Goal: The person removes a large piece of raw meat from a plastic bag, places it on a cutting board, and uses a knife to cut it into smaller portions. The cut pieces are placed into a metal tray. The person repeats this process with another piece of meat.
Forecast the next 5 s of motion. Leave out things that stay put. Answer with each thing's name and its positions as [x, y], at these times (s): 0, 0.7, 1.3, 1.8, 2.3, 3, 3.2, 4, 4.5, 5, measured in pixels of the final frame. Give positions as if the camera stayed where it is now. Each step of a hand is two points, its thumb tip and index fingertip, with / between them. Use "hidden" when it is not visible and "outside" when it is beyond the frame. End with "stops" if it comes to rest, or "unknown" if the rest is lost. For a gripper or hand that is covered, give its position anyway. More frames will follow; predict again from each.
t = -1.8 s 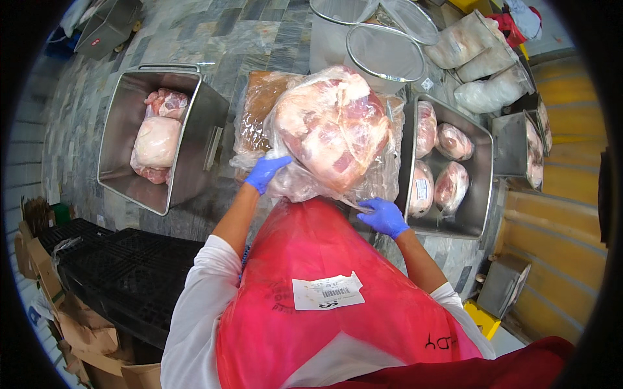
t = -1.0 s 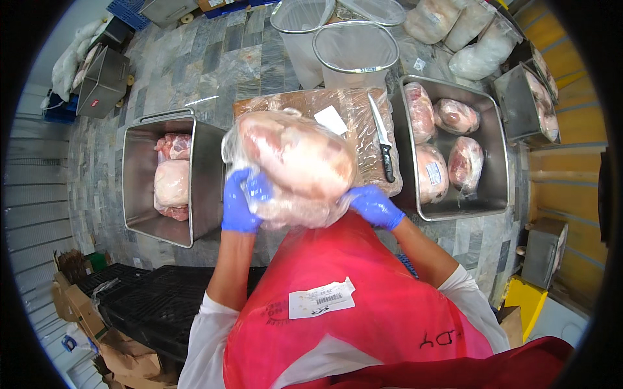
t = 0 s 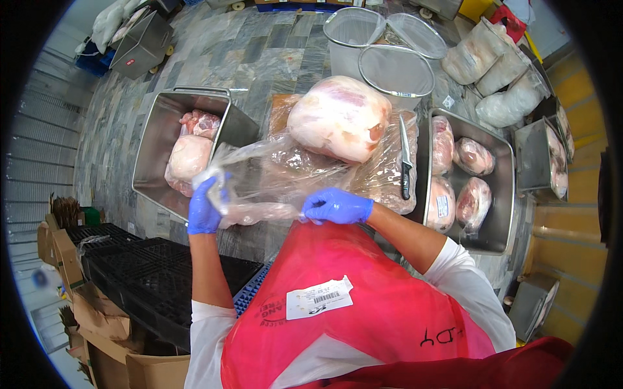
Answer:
large raw pork leg: [340, 119] [340, 119] [340, 119] [334, 126] [320, 133] [312, 135] [314, 136] [323, 133] [370, 93] [397, 119]
clear plastic bag: [255, 185] [311, 183] [288, 185] [240, 181] [222, 179] [250, 156] [267, 158] [279, 164] [382, 139] [276, 148]
left hand: [215, 179]/[220, 171] [302, 168]/[308, 161] [267, 176]/[263, 168] [210, 173]/[211, 165] [194, 174]/[199, 168] [237, 139]/[246, 137] [259, 137]/[265, 133] [291, 137]/[300, 135] [391, 118]/[397, 119] [231, 149]/[234, 147]
right hand: [307, 215]/[307, 218] [325, 161]/[324, 159] [359, 158]/[363, 143] [377, 128]/[374, 130] [357, 147]/[357, 152] [326, 151]/[343, 120] [329, 149]/[353, 121] [356, 135]/[369, 121] [406, 114]/[405, 107] [440, 128]/[425, 124]

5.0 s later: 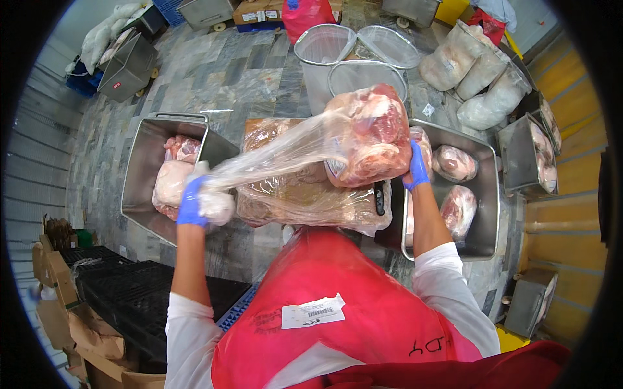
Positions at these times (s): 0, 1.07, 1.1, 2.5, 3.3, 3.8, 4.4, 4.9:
large raw pork leg: [368, 135] [337, 154] [337, 154] [334, 162] [334, 162] [334, 162] [334, 162] [327, 160]
clear plastic bag: [248, 175] [213, 207] [221, 205] [294, 177] [292, 179] [286, 187] [288, 183] [282, 185]
left hand: [205, 178]/[209, 176] [163, 201]/[173, 196] [176, 197]/[186, 194] [280, 182]/[279, 171] [265, 193]/[259, 190] [265, 200]/[265, 194] [264, 190]/[266, 184] [268, 193]/[267, 186]
right hand: [412, 140]/[397, 138] [300, 194]/[294, 183] [303, 197]/[297, 186] [356, 80]/[362, 76] [407, 140]/[405, 144] [340, 212]/[341, 205] [374, 173]/[381, 170] [340, 155]/[341, 130]

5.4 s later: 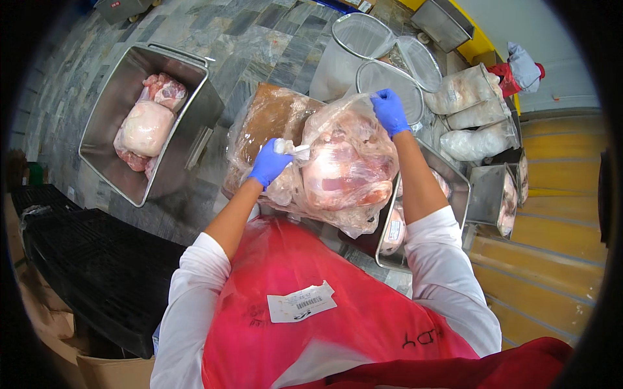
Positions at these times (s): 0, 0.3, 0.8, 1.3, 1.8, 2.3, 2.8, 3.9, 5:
large raw pork leg: [349, 158] [349, 158] [349, 158] [349, 158] [344, 164] [333, 174] [334, 150] [316, 130] [326, 164]
clear plastic bag: [302, 154] [305, 166] [298, 145] [291, 147] [292, 201] [268, 217] [244, 153] [263, 177] [304, 137]
left hand: [292, 156]/[284, 143] [312, 166]/[298, 146] [289, 142]/[288, 140] [291, 142]/[292, 142] [288, 175]/[297, 173] [254, 171]/[271, 167] [220, 135]/[228, 132] [251, 157]/[258, 152] [305, 177]/[286, 142]
right hand: [371, 99]/[377, 94] [370, 123]/[382, 101] [360, 109]/[362, 110] [334, 101]/[341, 106] [371, 174]/[386, 165] [348, 164]/[350, 152] [372, 137]/[373, 126] [319, 131]/[320, 109] [349, 138]/[359, 123]

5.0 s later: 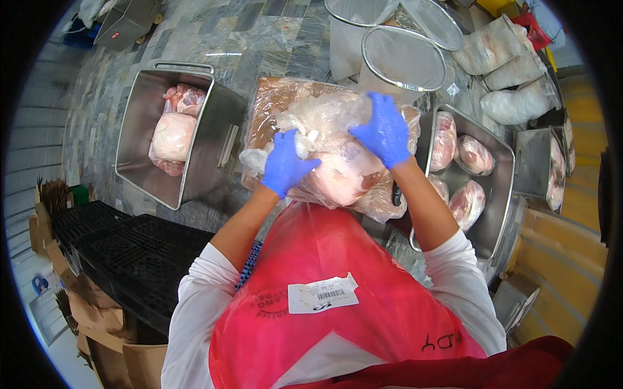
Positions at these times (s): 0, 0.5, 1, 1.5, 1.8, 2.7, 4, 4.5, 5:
large raw pork leg: [336, 151] [336, 151] [336, 151] [342, 147] [345, 151] [312, 177] [374, 122] [364, 150] [336, 145]
clear plastic bag: [307, 124] [306, 124] [303, 131] [287, 136] [287, 149] [261, 153] [336, 117] [353, 147] [309, 134]
left hand: [317, 165]/[293, 132] [273, 163]/[262, 154] [276, 157]/[269, 151] [282, 145]/[279, 144] [285, 149]/[279, 143] [261, 178]/[269, 174] [334, 105]/[341, 99] [349, 166]/[351, 161] [295, 172]/[292, 160]
right hand: [354, 119]/[364, 100] [387, 110]/[387, 108] [395, 162]/[405, 140] [363, 96]/[360, 96] [389, 116]/[379, 122] [353, 140]/[341, 149] [404, 140]/[382, 135] [391, 159]/[419, 143] [353, 120]/[354, 116]

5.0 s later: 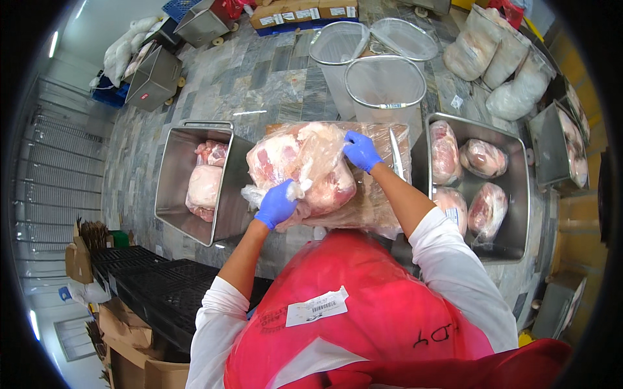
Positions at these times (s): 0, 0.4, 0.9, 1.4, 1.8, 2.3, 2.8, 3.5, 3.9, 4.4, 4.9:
large raw pork leg: [302, 169] [302, 169] [302, 169] [302, 169] [302, 169] [302, 169] [302, 169] [302, 169] [302, 169] [302, 169] [334, 166]
clear plastic bag: [307, 165] [315, 179] [281, 205] [268, 185] [297, 169] [301, 148] [280, 144] [289, 149] [316, 140] [313, 140] [297, 162]
left hand: [298, 199]/[295, 189] [291, 206]/[292, 195] [280, 203]/[283, 188] [250, 198]/[248, 183] [316, 183]/[300, 163] [293, 171]/[295, 161] [297, 167]/[287, 149] [298, 156]/[290, 143] [324, 161]/[312, 145] [326, 156]/[310, 142] [315, 149]/[307, 138]
right hand: [343, 147]/[345, 144] [359, 148]/[359, 150] [252, 176]/[249, 170] [325, 160]/[328, 157] [303, 174]/[307, 174] [327, 145]/[328, 139] [298, 156]/[292, 152] [317, 159]/[317, 161] [323, 152]/[322, 154] [332, 149]/[330, 155] [399, 203]/[410, 197]

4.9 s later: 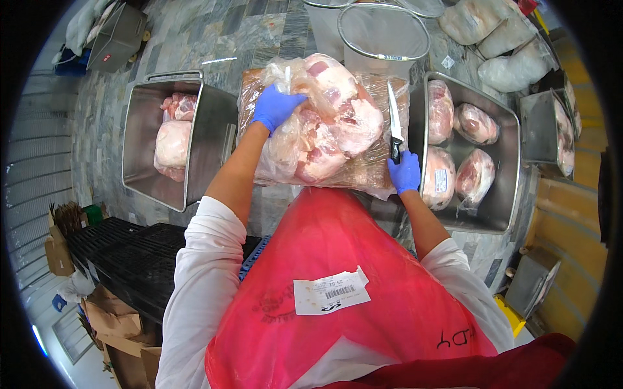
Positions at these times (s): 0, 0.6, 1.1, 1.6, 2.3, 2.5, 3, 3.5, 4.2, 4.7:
large raw pork leg: [331, 120] [331, 120] [330, 116] [328, 115] [327, 115] [328, 114] [325, 114] [320, 116] [321, 112] [318, 109]
clear plastic bag: [282, 112] [285, 108] [290, 108] [289, 106] [281, 105] [283, 106] [280, 108] [268, 104] [277, 115] [284, 115]
black-handled knife: [395, 126] [412, 145] [398, 144] [393, 156] [405, 148] [406, 129] [396, 122] [369, 163] [377, 140] [366, 117]
left hand: [305, 98]/[294, 85] [304, 96]/[294, 82] [306, 96]/[297, 85] [304, 97]/[290, 86] [297, 96]/[288, 87] [299, 94]/[288, 88] [296, 99]/[283, 90] [283, 93]/[277, 85] [288, 102]/[276, 98] [292, 110]/[282, 105]
right hand: [391, 161]/[403, 156] [437, 185]/[441, 171] [434, 172]/[431, 151] [418, 188]/[422, 162] [432, 182]/[438, 164] [438, 154]/[444, 140] [429, 135]/[436, 129] [386, 193]/[393, 179] [411, 170]/[403, 147] [400, 141]/[386, 121]

